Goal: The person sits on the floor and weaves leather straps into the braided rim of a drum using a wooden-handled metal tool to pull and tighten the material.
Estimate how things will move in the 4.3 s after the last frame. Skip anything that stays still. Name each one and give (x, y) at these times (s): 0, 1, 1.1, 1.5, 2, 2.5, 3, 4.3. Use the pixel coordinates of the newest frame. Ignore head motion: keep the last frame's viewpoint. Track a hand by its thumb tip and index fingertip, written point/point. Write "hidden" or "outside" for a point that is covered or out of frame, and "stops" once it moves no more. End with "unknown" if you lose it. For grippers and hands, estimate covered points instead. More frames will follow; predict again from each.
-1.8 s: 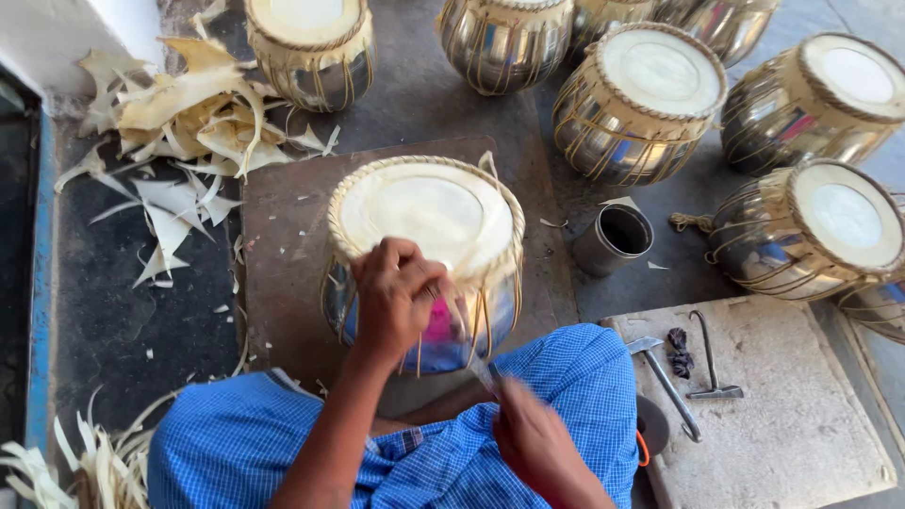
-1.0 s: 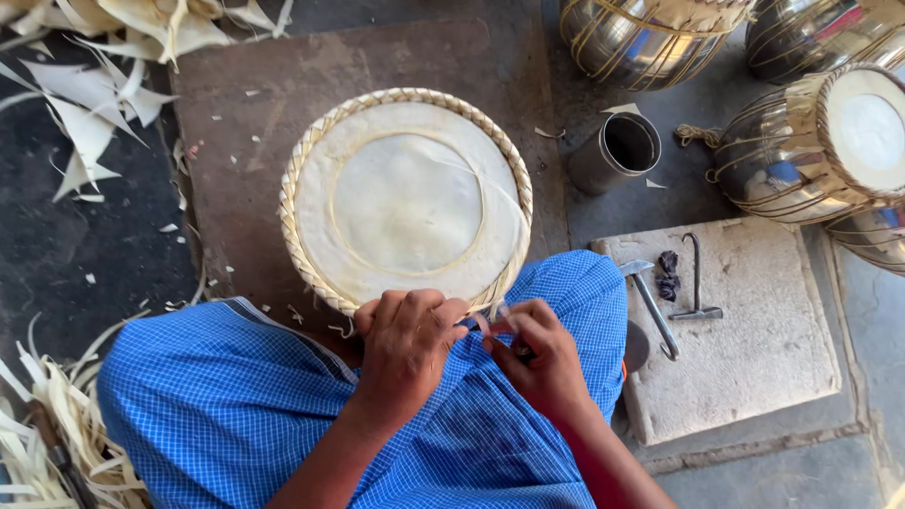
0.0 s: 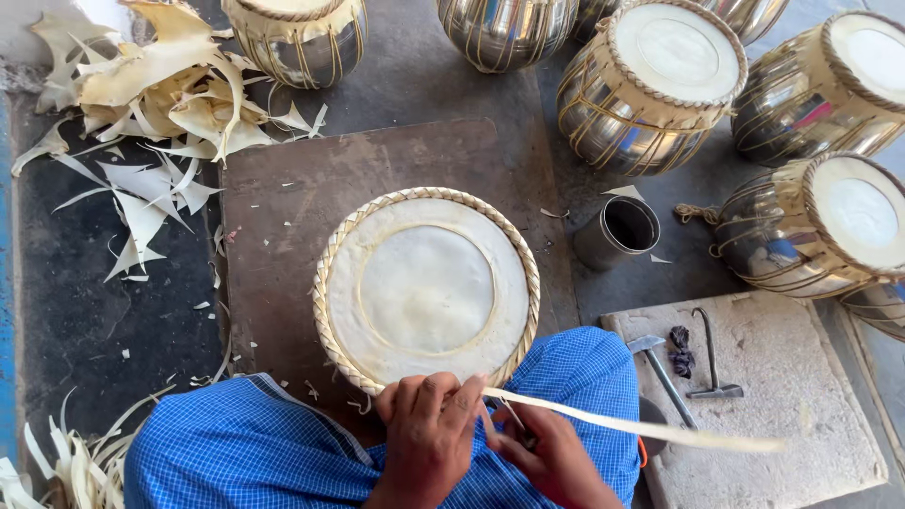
steel drum with braided rim: (426, 293) (399, 246) (396, 242) (393, 238) (388, 239) (382, 240) (390, 245) (413, 300)
wooden-handled awl: (523, 431) (506, 348) (500, 348) (497, 350) (487, 344) (482, 350) (484, 354) (497, 480)
pale leather strap: (622, 424) (458, 162) (466, 140) (488, 143) (461, 151) (462, 154) (499, 183) (499, 434)
left hand: (482, 406)/(482, 376) (443, 270)/(420, 255) (455, 286)/(419, 258) (458, 289)/(421, 254) (451, 283)/(411, 258) (448, 283)/(408, 263) (448, 287)/(420, 272) (461, 401)/(460, 391)
right hand: (495, 443)/(502, 426) (512, 380)/(517, 327) (504, 376)/(510, 322) (502, 386)/(501, 330) (486, 375)/(490, 325) (482, 382)/(486, 330) (504, 362)/(478, 326) (531, 463)/(518, 464)

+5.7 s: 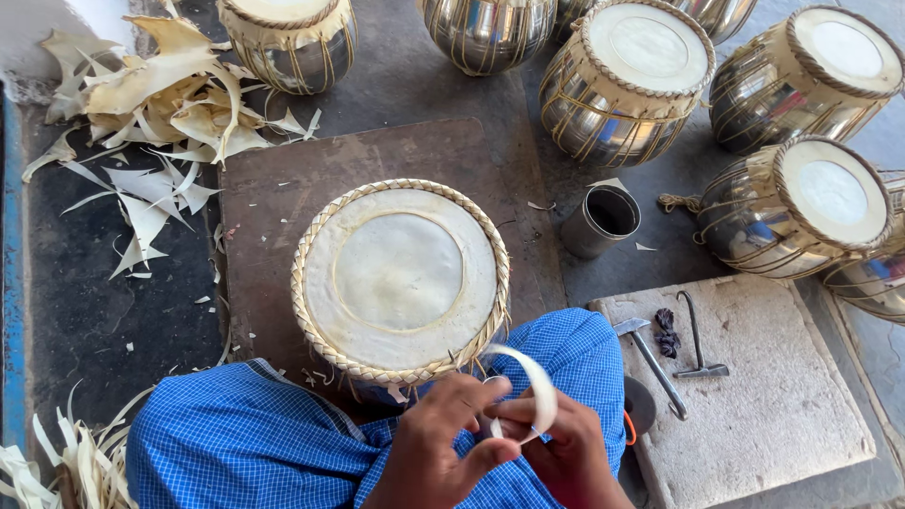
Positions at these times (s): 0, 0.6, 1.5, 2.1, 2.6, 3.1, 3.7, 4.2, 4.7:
steel drum with braided rim: (400, 283) (400, 283) (399, 282) (400, 279) (400, 278) (401, 280) (440, 267) (423, 268) (423, 268)
wooden-handled awl: (481, 413) (481, 413) (481, 413) (481, 413) (481, 413) (481, 413) (526, 417) (552, 402) (564, 436)
pale leather strap: (540, 385) (530, 396) (538, 382) (419, 326) (437, 313) (421, 318) (471, 304) (489, 362) (497, 412)
left hand: (506, 436)/(495, 383) (493, 422)/(495, 404) (463, 391)/(463, 377) (443, 365)/(436, 360) (449, 366)/(441, 359) (457, 368)/(448, 355) (491, 349)/(497, 333) (466, 364)/(474, 346) (460, 372)/(469, 366)
right hand: (496, 432)/(495, 413) (507, 425)/(506, 409) (540, 390)/(536, 365) (522, 397)/(515, 391) (478, 371)/(477, 355) (470, 400)/(483, 382) (516, 445)/(517, 435) (535, 379)/(537, 367) (531, 450)/(541, 451)

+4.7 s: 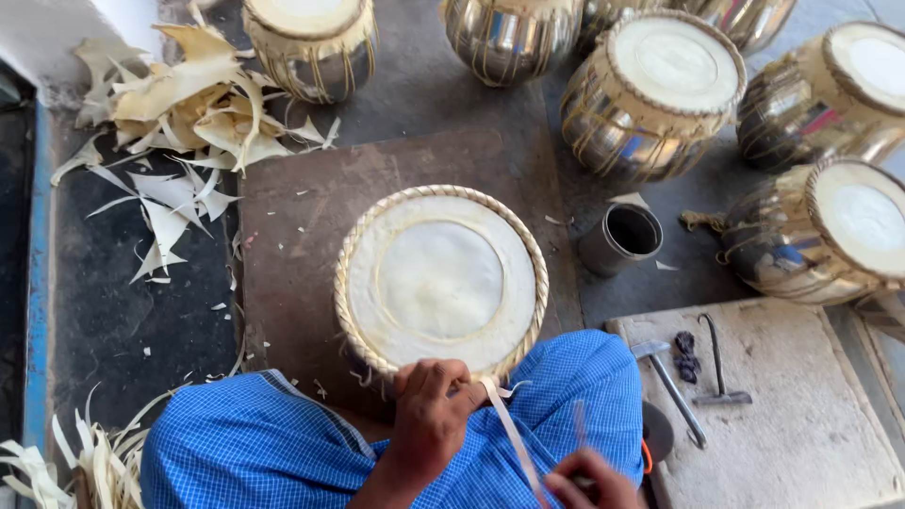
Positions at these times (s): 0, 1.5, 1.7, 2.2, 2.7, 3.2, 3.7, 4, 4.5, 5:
steel drum with braided rim: (441, 287) (442, 285) (435, 283) (437, 289) (423, 284) (419, 290) (426, 277) (411, 273) (404, 271) (416, 280)
wooden-handled awl: (583, 467) (506, 412) (535, 395) (618, 342) (725, 275) (658, 237) (705, 257) (560, 277) (427, 285) (444, 302)
pale leather strap: (512, 436) (526, 487) (526, 418) (522, 434) (530, 434) (524, 425) (511, 416) (477, 406) (461, 405) (492, 430)
left hand: (477, 396)/(486, 391) (475, 405)/(482, 385) (465, 396)/(461, 374) (453, 403)/(443, 387) (445, 404)/(439, 387) (440, 418)/(427, 398) (440, 366)/(438, 350) (442, 364)/(439, 341) (428, 358)/(423, 333) (422, 362)/(415, 348)
right hand: (545, 474)/(555, 475) (500, 413)/(503, 414) (531, 421)/(535, 416) outside/(521, 505) (726, 294)/(745, 267) (647, 241)/(663, 206) (752, 238)/(759, 200) (624, 234)/(597, 223) (422, 227)/(432, 232) (454, 283)/(462, 266)

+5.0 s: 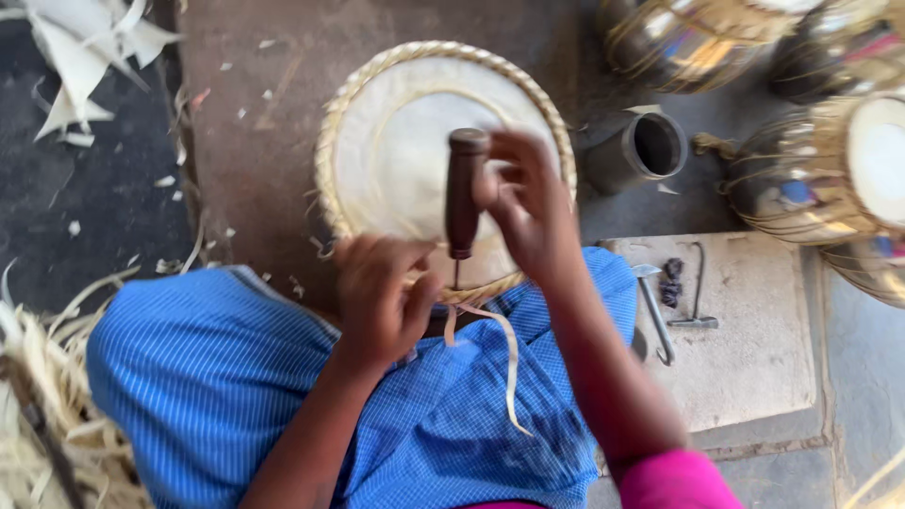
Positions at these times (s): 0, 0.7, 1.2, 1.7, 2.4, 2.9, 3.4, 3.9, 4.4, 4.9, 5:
wooden-handled awl: (464, 202) (438, 202) (438, 202) (438, 202) hidden hidden hidden (444, 197) (461, 191) (468, 203) (468, 203)
pale leather strap: (509, 346) (426, 306) (413, 322) (415, 330) (489, 387) (469, 369) (447, 349) (422, 326) stops
left hand: (435, 269)/(427, 253) (430, 320)/(400, 310) (429, 328)/(424, 304) (437, 329)/(443, 305) (436, 305)/(440, 294) unknown
right hand: (483, 181)/(490, 161) (429, 347)/(419, 348) (449, 347)/(443, 336) (446, 343)/(445, 331) (439, 201)/(437, 160) unknown

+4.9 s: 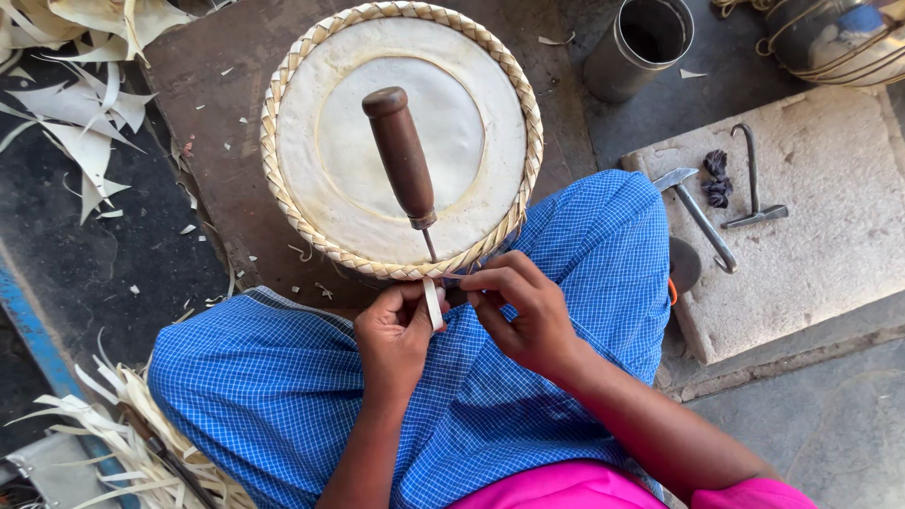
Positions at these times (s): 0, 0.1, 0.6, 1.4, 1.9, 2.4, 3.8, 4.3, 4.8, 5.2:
steel drum with braided rim: (400, 144) (400, 144) (400, 144) (400, 144) (400, 144) (400, 144) (387, 157) (386, 138) (382, 147) (379, 156)
wooden-handled awl: (403, 167) (403, 167) (403, 167) (403, 167) (403, 167) (403, 167) (419, 253) (418, 174) (448, 139) outside
pale leather strap: (433, 303) (431, 302) (425, 304) (414, 311) (417, 309) (420, 298) (542, 361) (522, 289) (529, 291) (536, 292)
left hand: (438, 291)/(441, 286) (434, 290)/(438, 284) (428, 298)/(433, 285) (415, 307)/(417, 297) (421, 298)/(422, 295) (425, 294)/(424, 292) (423, 263)/(414, 251) (408, 234)/(399, 217) unknown
right hand: (471, 294)/(466, 281) (465, 296)/(461, 281) (455, 298)/(449, 279) (453, 306)/(450, 290) (451, 305)/(449, 281) (455, 287)/(461, 275) (420, 272)/(406, 204) (397, 212)/(386, 128) (444, 152)/(431, 110) outside

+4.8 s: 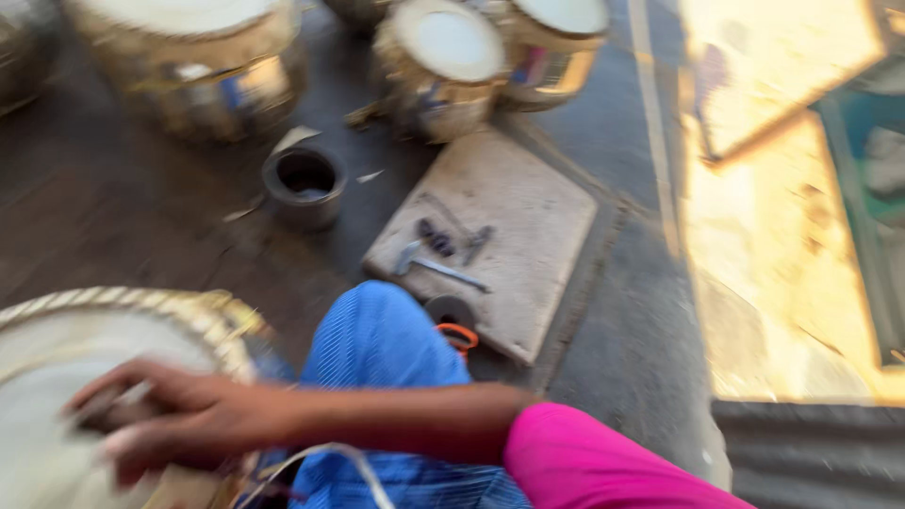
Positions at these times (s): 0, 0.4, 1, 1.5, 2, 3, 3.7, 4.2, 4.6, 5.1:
steel drum with braided rim: (80, 441) (76, 455) (88, 437) (91, 431) (99, 436) (98, 418) stops
wooden-handled awl: (120, 417) (319, 143) (290, 146) (164, 360) (57, 496) (97, 473) stops
pale leather strap: (335, 451) (334, 454) (274, 489) outside outside outside outside outside outside outside
right hand: (114, 440)/(85, 399) (297, 154)/(310, 118) (252, 124)/(236, 87) (89, 344)/(79, 293) outside outside outside (310, 490)/(305, 464) (312, 484)/(302, 470) (312, 486)/(301, 474)

